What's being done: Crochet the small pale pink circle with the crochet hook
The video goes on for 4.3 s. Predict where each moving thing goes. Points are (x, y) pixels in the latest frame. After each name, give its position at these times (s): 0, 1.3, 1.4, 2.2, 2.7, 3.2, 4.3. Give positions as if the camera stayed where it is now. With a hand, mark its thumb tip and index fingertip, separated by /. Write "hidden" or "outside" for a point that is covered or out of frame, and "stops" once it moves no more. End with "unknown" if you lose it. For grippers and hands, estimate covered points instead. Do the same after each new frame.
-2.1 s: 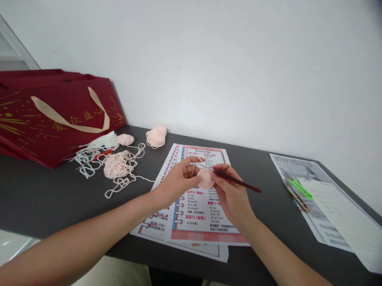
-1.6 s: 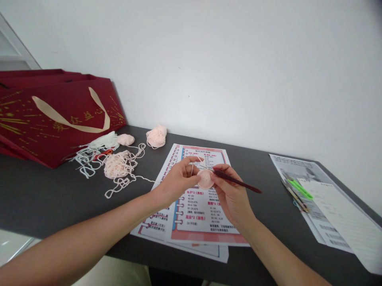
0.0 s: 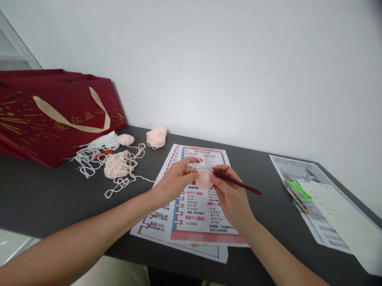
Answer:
crochet hook with dark red handle: (234, 181) (230, 185) (228, 185) (228, 146) (219, 126) (210, 135) (300, 103)
small pale pink crocheted circle: (204, 180) (197, 183) (196, 182) (182, 145) (177, 128) (172, 135) (227, 110)
left hand: (204, 174)/(203, 163) (205, 175)/(205, 160) (205, 173)/(205, 159) (195, 133)/(202, 107) (187, 114)/(191, 90) (183, 121)/(186, 102) (243, 95)/(233, 66)
right hand: (211, 175)/(215, 170) (212, 177)/(214, 178) (210, 177)/(213, 177) (200, 182)/(194, 180) (194, 195)/(190, 183) (191, 192)/(190, 182) (251, 96)/(251, 94)

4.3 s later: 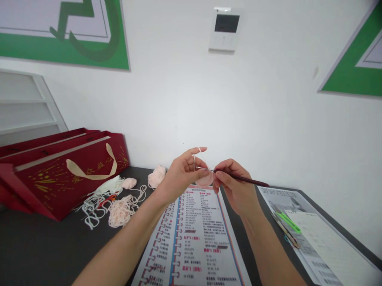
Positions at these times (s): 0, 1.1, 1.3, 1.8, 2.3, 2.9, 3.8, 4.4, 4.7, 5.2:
crochet hook with dark red handle: (238, 178) (233, 177) (235, 175) (241, 177) (235, 175) (241, 182) (227, 199) (225, 192) (226, 191) (221, 203)
left hand: (211, 172)/(206, 150) (209, 169)/(201, 148) (209, 170)/(198, 147) (206, 170)/(199, 151) (206, 170)/(198, 151) (206, 170)/(199, 152) (204, 167)/(198, 150) (206, 169)/(197, 150) (207, 172)/(200, 154) (210, 173)/(205, 157)
right hand: (215, 172)/(216, 169) (215, 169)/(216, 169) (217, 168)/(217, 172) (220, 170)/(222, 175) (218, 167)/(219, 172) (216, 172)/(219, 178) (212, 180)/(210, 186) (208, 181)/(207, 184) (208, 180)/(208, 182) (207, 185)/(202, 189)

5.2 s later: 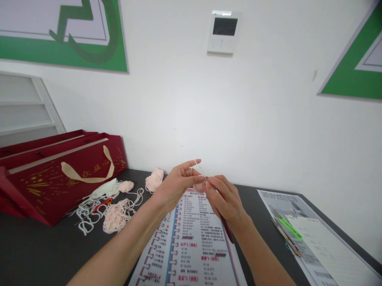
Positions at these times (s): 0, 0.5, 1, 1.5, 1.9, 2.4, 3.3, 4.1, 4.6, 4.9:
crochet hook with dark red handle: (219, 209) (218, 210) (242, 198) (233, 205) (244, 198) (232, 182) (245, 189) (248, 188) (244, 187) (249, 193)
small pale pink crocheted circle: (200, 185) (201, 186) (198, 178) (197, 177) (196, 178) (201, 184) (194, 183) (193, 194) (200, 186) (199, 184)
left hand: (208, 177)/(203, 160) (208, 176)/(203, 159) (203, 172)/(194, 149) (199, 172)/(198, 153) (201, 174)/(202, 157) (207, 178)/(206, 161) (199, 176)/(203, 161) (200, 186)/(208, 175) (205, 178)/(206, 165) (203, 177)/(205, 164)
right hand: (206, 190)/(200, 193) (208, 189)/(203, 192) (217, 180)/(221, 189) (213, 188)/(214, 195) (218, 182)/(222, 192) (215, 175)/(222, 185) (220, 181)/(224, 184) (227, 187)/(233, 189) (222, 178)/(228, 187) (221, 181)/(226, 189)

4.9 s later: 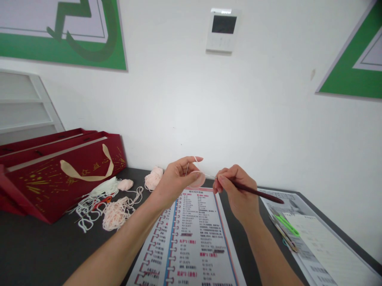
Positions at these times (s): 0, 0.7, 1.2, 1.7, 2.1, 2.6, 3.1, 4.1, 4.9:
crochet hook with dark red handle: (245, 188) (222, 199) (217, 203) (238, 196) (240, 202) (239, 179) (214, 205) (245, 190) (236, 180)
small pale pink crocheted circle: (197, 180) (197, 180) (198, 176) (194, 175) (195, 176) (197, 181) (199, 182) (188, 185) (198, 181)
left hand: (201, 173)/(203, 160) (205, 174)/(205, 161) (204, 169)/(202, 157) (198, 169)/(201, 158) (200, 171)/(204, 172) (202, 176)/(207, 167) (208, 174)/(209, 161) (195, 179)/(204, 170) (205, 175)/(205, 164)
right hand: (218, 176)/(223, 184) (207, 183)/(207, 185) (205, 187)/(200, 187) (213, 180)/(214, 185) (214, 185)/(217, 192) (217, 173)/(224, 180) (205, 189)/(202, 190) (218, 187)/(222, 187) (217, 174)/(222, 181)

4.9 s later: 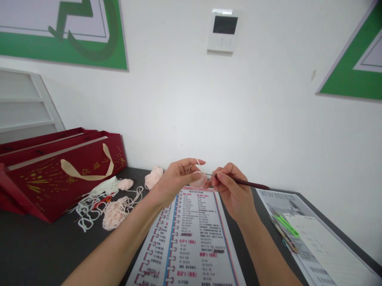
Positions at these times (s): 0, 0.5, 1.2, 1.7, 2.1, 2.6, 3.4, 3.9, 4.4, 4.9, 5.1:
crochet hook with dark red handle: (236, 180) (244, 192) (236, 192) (221, 196) (213, 197) (226, 186) (230, 176) (212, 202) (234, 184) (238, 186) (243, 188)
small pale pink crocheted circle: (199, 180) (197, 178) (196, 174) (199, 180) (197, 176) (193, 172) (197, 178) (200, 181) (191, 178) (189, 183) (189, 185)
left hand: (205, 174)/(206, 164) (203, 172)/(203, 162) (201, 169)/(199, 158) (206, 173)/(205, 161) (204, 169)/(201, 158) (196, 168)/(198, 157) (201, 173)/(204, 161) (207, 173)/(208, 161) (197, 171)/(201, 159) (195, 177)/(203, 167) (196, 180)/(204, 170)
right hand: (218, 173)/(222, 181) (218, 178)/(220, 184) (213, 176)/(214, 184) (206, 184)/(203, 183) (203, 184)/(200, 186) (208, 175)/(209, 180) (214, 172)/(219, 177) (204, 186)/(201, 188) (213, 176)/(215, 178) (215, 183)/(217, 184) (218, 187)/(222, 187)

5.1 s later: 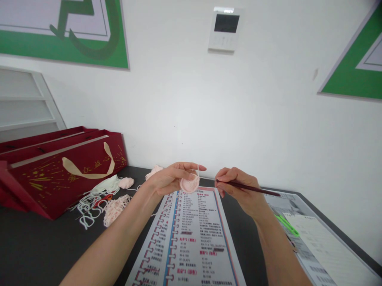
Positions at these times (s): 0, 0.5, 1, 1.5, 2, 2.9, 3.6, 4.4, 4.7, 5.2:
crochet hook with dark red handle: (244, 187) (234, 177) (241, 186) (234, 188) (219, 196) (235, 181) (235, 189) (234, 181) (217, 198) (238, 185)
small pale pink crocheted circle: (190, 184) (200, 177) (197, 178) (198, 174) (199, 180) (195, 171) (195, 173) (200, 178) (200, 181) (194, 178)
left hand: (197, 178)/(205, 169) (206, 172)/(206, 161) (204, 171)/(204, 160) (201, 169)/(200, 157) (208, 174)/(207, 160) (199, 168)/(202, 155) (200, 168)/(205, 160) (207, 173)/(207, 158) (208, 172)/(208, 160) (199, 170)/(203, 158)
right hand: (219, 185)/(223, 185) (216, 169)/(221, 176) (217, 175)/(219, 180) (215, 173)/(215, 180) (206, 184)/(203, 186) (215, 171)/(216, 179) (213, 175)/(215, 182) (213, 173)/(216, 180) (207, 184)/(205, 184) (216, 177)/(218, 178)

